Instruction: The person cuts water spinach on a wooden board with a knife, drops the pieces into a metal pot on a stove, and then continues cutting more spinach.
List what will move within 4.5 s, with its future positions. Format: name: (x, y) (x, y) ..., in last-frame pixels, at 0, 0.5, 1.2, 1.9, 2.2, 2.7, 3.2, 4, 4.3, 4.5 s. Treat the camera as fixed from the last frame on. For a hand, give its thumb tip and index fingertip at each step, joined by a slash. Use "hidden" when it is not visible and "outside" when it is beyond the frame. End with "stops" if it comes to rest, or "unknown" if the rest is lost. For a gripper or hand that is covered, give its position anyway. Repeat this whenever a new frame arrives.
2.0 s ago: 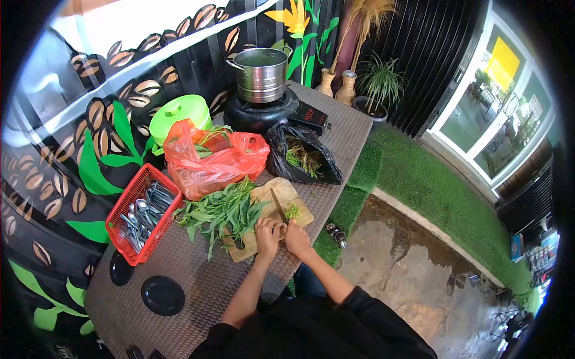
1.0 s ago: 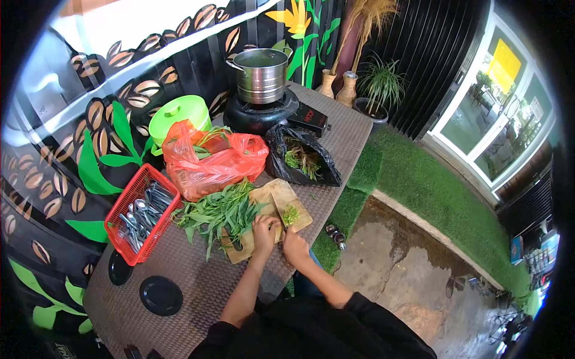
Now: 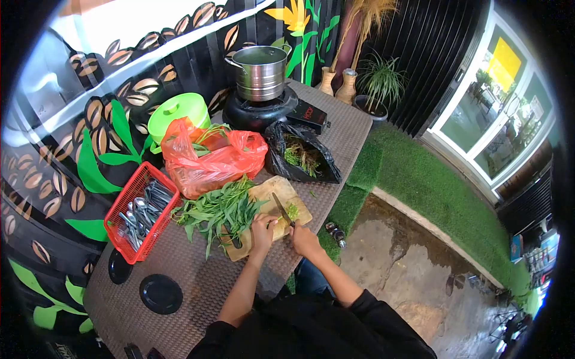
right hand: (290, 226)/(297, 224) (284, 223)/(292, 222) (281, 223)/(289, 224) (286, 227)/(295, 224) (293, 234)/(301, 227) (289, 240)/(296, 236) (287, 231)/(291, 227) stops

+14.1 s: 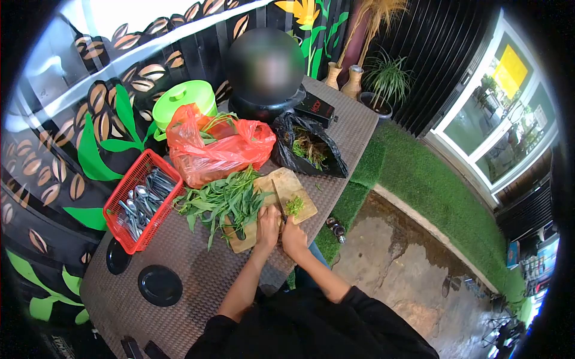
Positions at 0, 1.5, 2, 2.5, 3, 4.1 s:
black-handled kitchen knife: (279, 203) (281, 204) (286, 205) (281, 211) (283, 215) (278, 217)
left hand: (277, 212)/(275, 212) (278, 212)/(279, 211) (280, 210)/(283, 204) (246, 219)/(250, 216) (241, 222)/(246, 223) (245, 216)/(245, 213)
right hand: (285, 222)/(291, 219) (284, 221)/(293, 218) (291, 223)/(299, 220) (286, 229)/(294, 227) (289, 232)/(295, 227) (284, 235)/(291, 231)

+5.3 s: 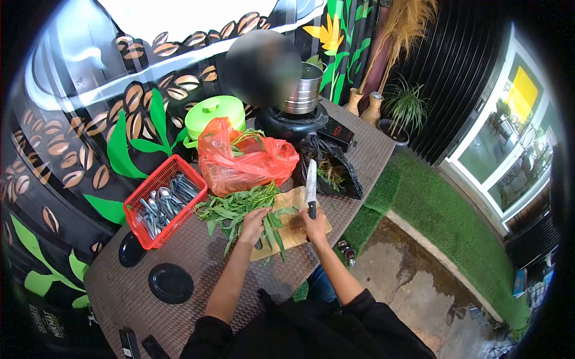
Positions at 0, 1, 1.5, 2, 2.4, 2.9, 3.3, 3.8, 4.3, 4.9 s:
black-handled kitchen knife: (311, 190) (282, 202) (274, 201) (288, 191) (284, 192) (293, 196) (297, 228) (305, 224) stops
leafy water spinach sprig: (272, 224) (276, 227) (274, 225) (275, 221) (277, 223) (275, 220) (281, 219) (283, 224) stops
left hand: (267, 208)/(272, 206) (268, 214)/(269, 208) (269, 213)/(272, 209) (267, 210)/(268, 207) (276, 212)/(277, 209) (274, 206)/(276, 204) (290, 224)/(294, 221) (294, 228)/(296, 223) stops
right hand: (301, 207)/(303, 212) (283, 221)/(285, 223) (278, 224)/(282, 222) (283, 213)/(286, 216) (282, 213)/(285, 216) (288, 215)/(291, 214) (300, 245)/(305, 242) (309, 239)/(316, 239) (306, 241)/(312, 243) (311, 236)/(318, 238)

